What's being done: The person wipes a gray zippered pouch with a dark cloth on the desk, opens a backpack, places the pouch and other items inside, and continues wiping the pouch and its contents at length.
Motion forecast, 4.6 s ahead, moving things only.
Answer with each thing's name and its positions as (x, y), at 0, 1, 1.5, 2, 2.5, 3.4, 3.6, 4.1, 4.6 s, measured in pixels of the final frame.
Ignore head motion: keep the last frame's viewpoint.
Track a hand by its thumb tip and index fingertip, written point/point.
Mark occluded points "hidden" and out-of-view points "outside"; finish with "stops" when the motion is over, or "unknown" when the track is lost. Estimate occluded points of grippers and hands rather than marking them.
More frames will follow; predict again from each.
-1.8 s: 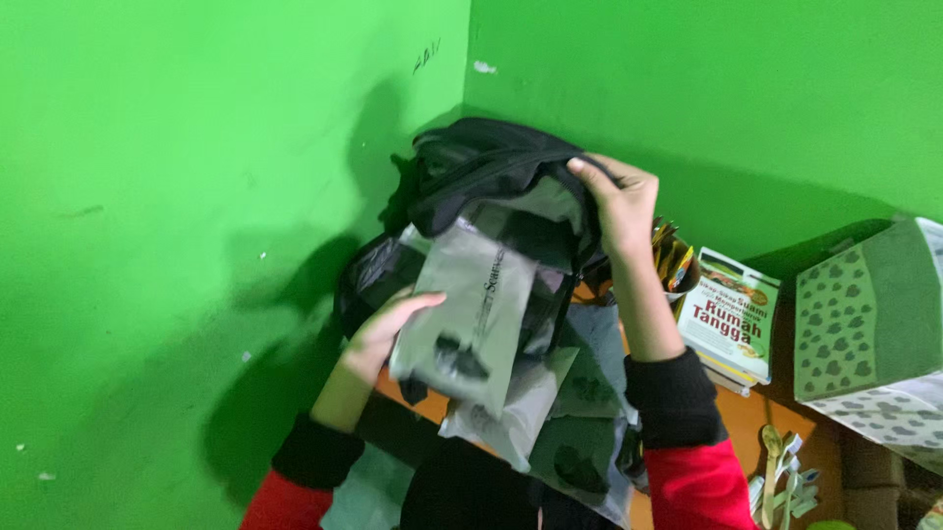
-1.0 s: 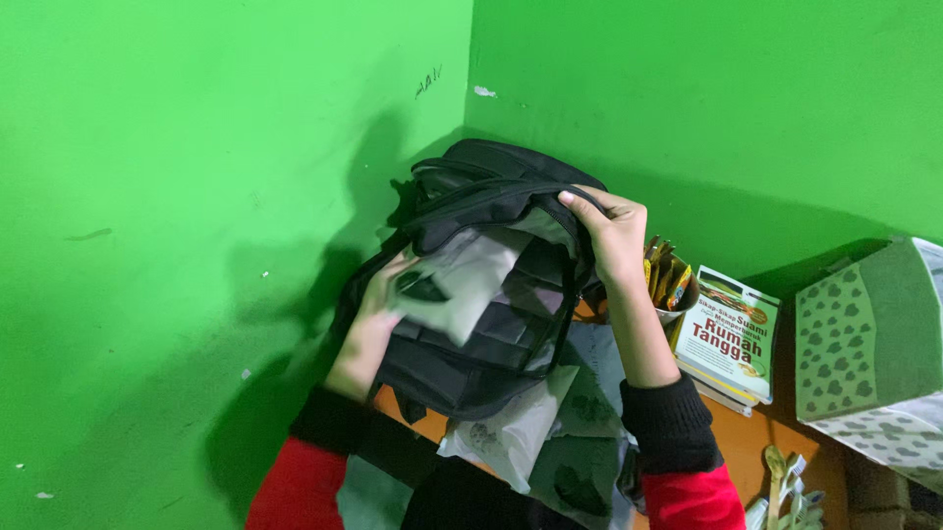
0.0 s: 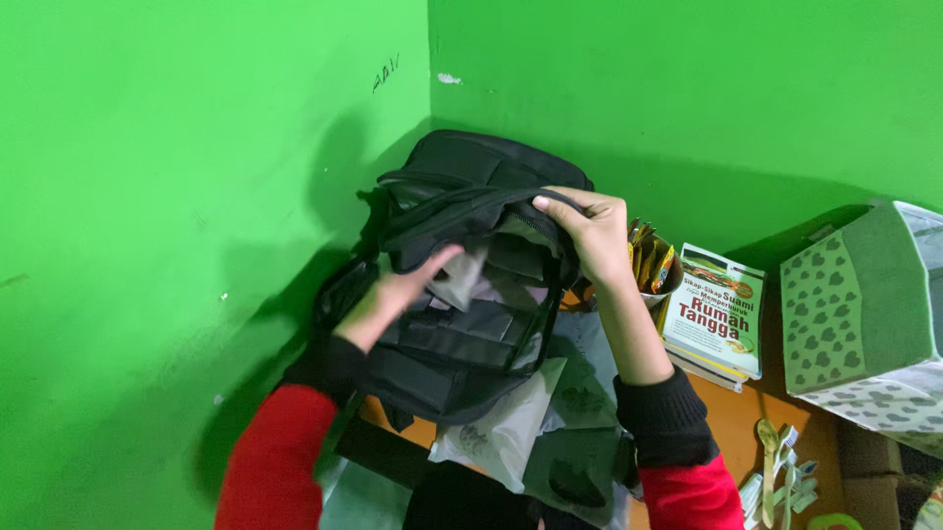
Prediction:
black backpack with red stripe: (460, 268) (461, 268) (467, 272) (480, 270) stops
gray zippered pouch: (584, 372) (584, 372) (584, 372) (584, 372) (574, 367) (675, 418) (650, 407) (585, 412) (597, 441)
dark cloth with yellow tag: (626, 462) (626, 462) (626, 462) (626, 462) (626, 462) (527, 415) (509, 355) (568, 390) (602, 405)
left hand: (439, 261)/(458, 232) (532, 291)/(524, 282) (458, 366)/(463, 313) (524, 493)/(535, 425) (538, 470)/(538, 411) (537, 428)/(531, 397) (531, 427)/(531, 380) (553, 432)/(565, 375) (603, 470)/(621, 416)
right hand: (540, 204)/(537, 192) (532, 207)/(529, 197) (489, 268)/(487, 251) (576, 354)/(579, 346) (535, 355)/(564, 342) (663, 434)/(659, 405) (632, 433)/(634, 402) (562, 433)/(565, 387) (598, 473)/(594, 427)

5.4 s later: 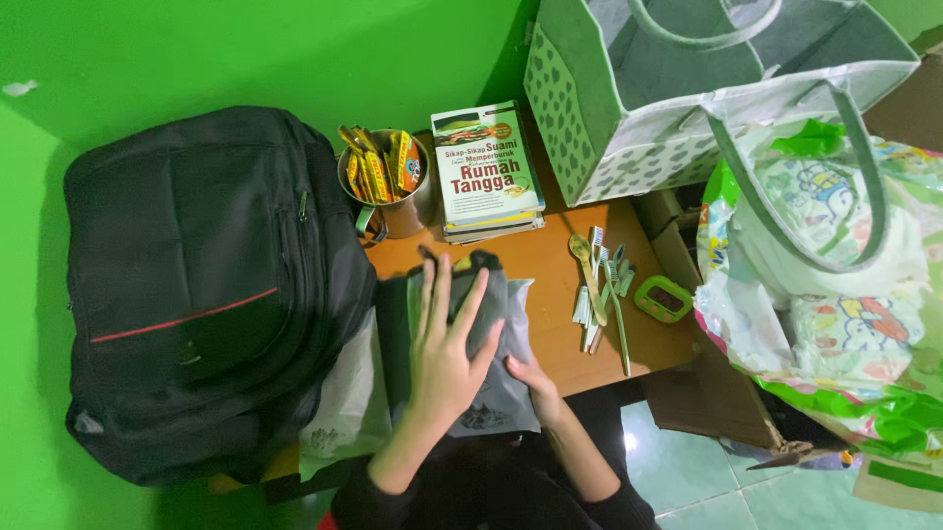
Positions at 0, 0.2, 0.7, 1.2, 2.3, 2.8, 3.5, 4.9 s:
gray zippered pouch: (474, 356) (479, 347) (464, 354) (457, 338) stops
dark cloth with yellow tag: (460, 297) (503, 320) (480, 280) (482, 336) (467, 332) (499, 383) (450, 376) (513, 383)
left hand: (499, 331)/(486, 282) (534, 357)/(536, 300) (505, 280)/(499, 258) (515, 364)/(512, 325) (494, 357)/(494, 317) (519, 418)/(529, 375) (494, 406)/(475, 358) (523, 418)/(541, 400)
right hand: (514, 360)/(502, 326) (524, 366)/(513, 324) (494, 359)/(492, 310) (538, 308)/(483, 317) (537, 307)/(477, 311) (536, 305)/(479, 316) (498, 324)/(480, 318) (494, 334)/(482, 323)

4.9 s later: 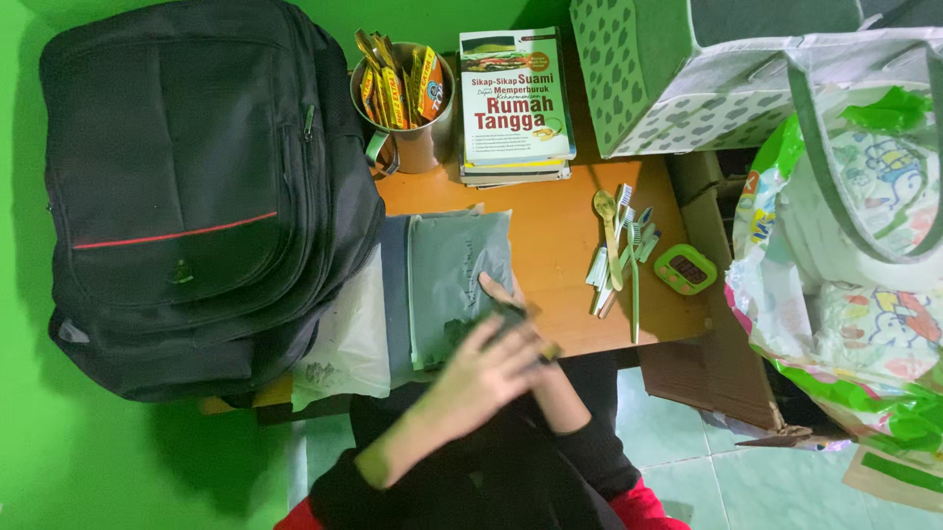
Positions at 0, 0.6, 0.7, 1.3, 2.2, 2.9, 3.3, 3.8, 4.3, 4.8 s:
dark cloth with yellow tag: (516, 339) (507, 324) (485, 298) (511, 373) (469, 234) (448, 195) (507, 238) (502, 226) (512, 231) (529, 350)
left hand: (519, 372)/(538, 357) (510, 362)/(530, 320) (493, 334)/(509, 293) (504, 408)/(528, 394) (496, 256)/(496, 215) (463, 188)/(445, 170) (521, 263)/(515, 218) (514, 252)/(505, 197) (521, 255)/(523, 220) (537, 357)/(540, 327)
right hand: (497, 286)/(485, 273) (523, 262)/(478, 277) (520, 261)/(479, 273) (558, 263)/(494, 268) (498, 284)/(486, 272) (500, 305)/(485, 279) (500, 296)/(491, 274) (491, 301)/(487, 270) (492, 299)/(486, 271) (550, 262)/(493, 259)

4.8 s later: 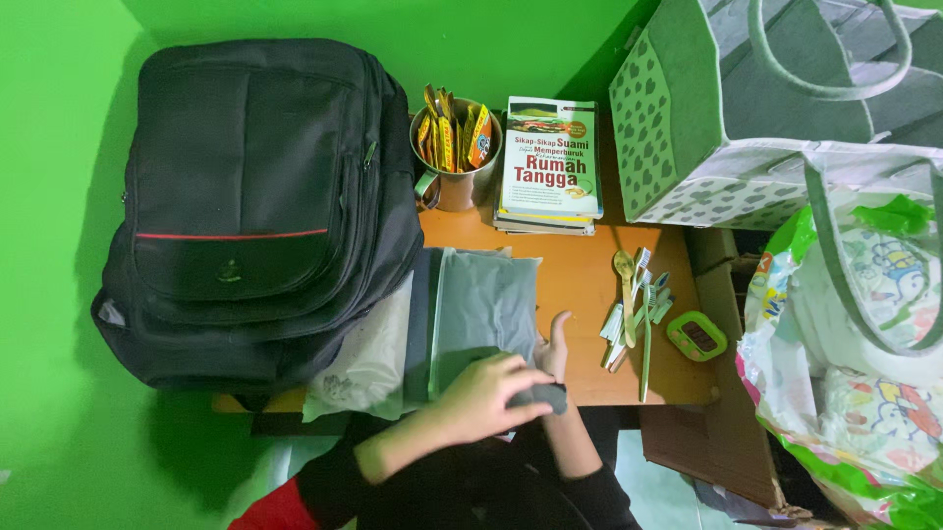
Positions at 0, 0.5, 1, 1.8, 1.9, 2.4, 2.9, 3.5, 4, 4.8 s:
gray zippered pouch: (485, 324) (484, 327) (485, 322) (488, 287) (479, 286) (469, 333) stops
dark cloth with yellow tag: (533, 396) (460, 289) (486, 288) (437, 338) (404, 320) (484, 348) (474, 263) (463, 336) (476, 275) (514, 276)
left hand: (540, 404)/(546, 374) (520, 351)/(502, 282) (516, 329)/(520, 286) (470, 338)/(448, 298) (445, 324)/(419, 291) (492, 383)/(489, 327) (499, 287)/(495, 243) (475, 372)/(480, 318) (489, 311)/(503, 265) (520, 315)/(534, 275)
right hand: (561, 312)/(505, 302) (559, 312)/(507, 305) (538, 309)/(501, 304) (564, 308)/(534, 279) (555, 310)/(526, 283) (524, 313)/(504, 306) (520, 308)/(500, 300) (518, 307)/(500, 300) (530, 303)/(507, 299) (569, 302)/(504, 298)

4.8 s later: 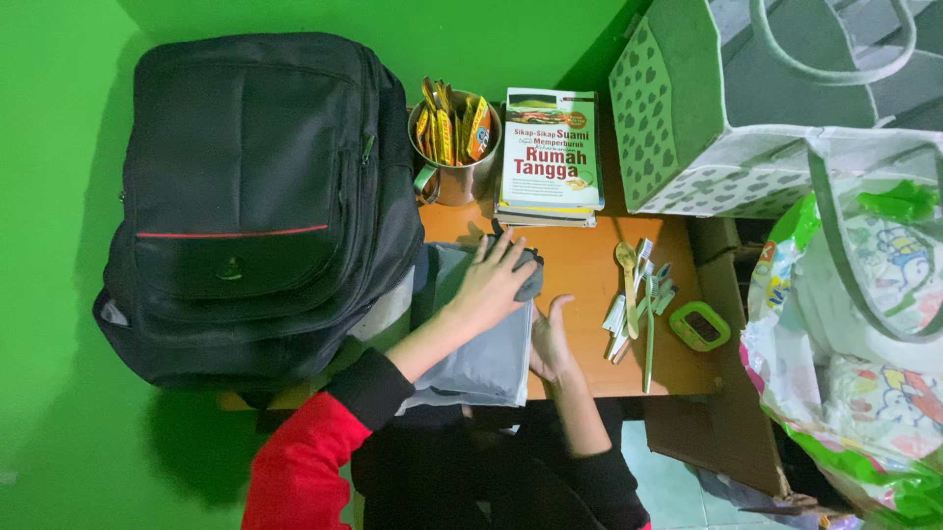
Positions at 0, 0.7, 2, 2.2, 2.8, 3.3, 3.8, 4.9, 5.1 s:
dark cloth with yellow tag: (516, 269) (500, 372) (497, 306) (481, 262) (483, 378) (461, 256) (459, 390) (529, 248) (488, 263)
left hand: (522, 308)/(535, 268) (502, 414)/(526, 382) (481, 364)/(519, 325) (487, 300)/(510, 257) (482, 428)/(509, 372) (473, 285)/(480, 235) (462, 445)/(484, 373) (534, 256)/(541, 223) (503, 290)/(512, 234)
right hand: (571, 294)/(505, 291) (581, 288)/(507, 293) (553, 286)/(507, 287) (540, 288)/(504, 286) (517, 314)/(504, 299) (514, 310)/(506, 290) (513, 313)/(506, 291) (506, 323)/(511, 285) (540, 293)/(508, 289)

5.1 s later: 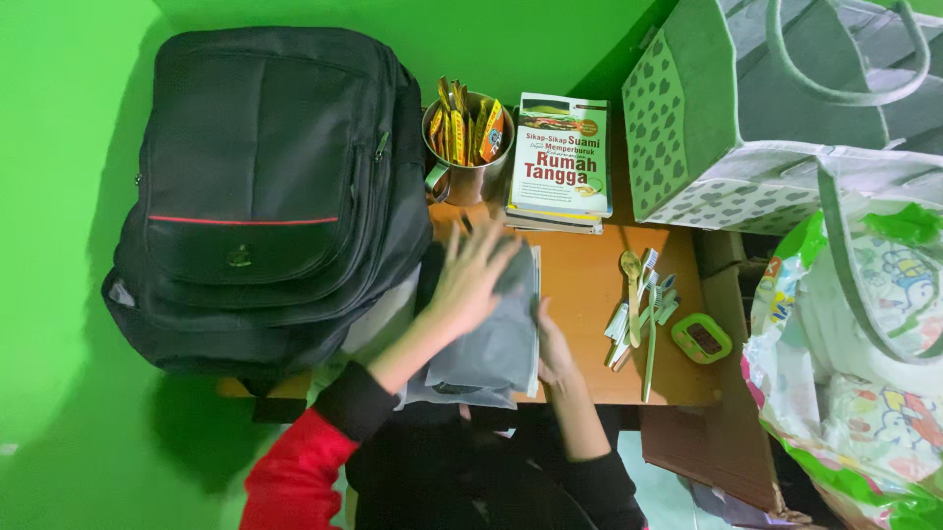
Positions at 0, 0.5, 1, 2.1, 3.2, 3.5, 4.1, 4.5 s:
dark cloth with yellow tag: (492, 265) (477, 314) (500, 353) (452, 281) (504, 279) (470, 258) (521, 302) (488, 382)
left hand: (506, 293)/(517, 238) (486, 351)/(510, 309) (514, 381)/(519, 333) (481, 307)/(473, 259) (516, 306)/(527, 264) (497, 267)/(494, 234) (526, 339)/(544, 305) (492, 431)/(517, 395)
right hand: (542, 298)/(510, 293) (534, 298)/(496, 301) (575, 298)/(522, 285) (512, 318)/(521, 295) (504, 317)/(526, 286) (498, 316)/(524, 285) (548, 319)/(517, 298) (584, 315)/(524, 290)

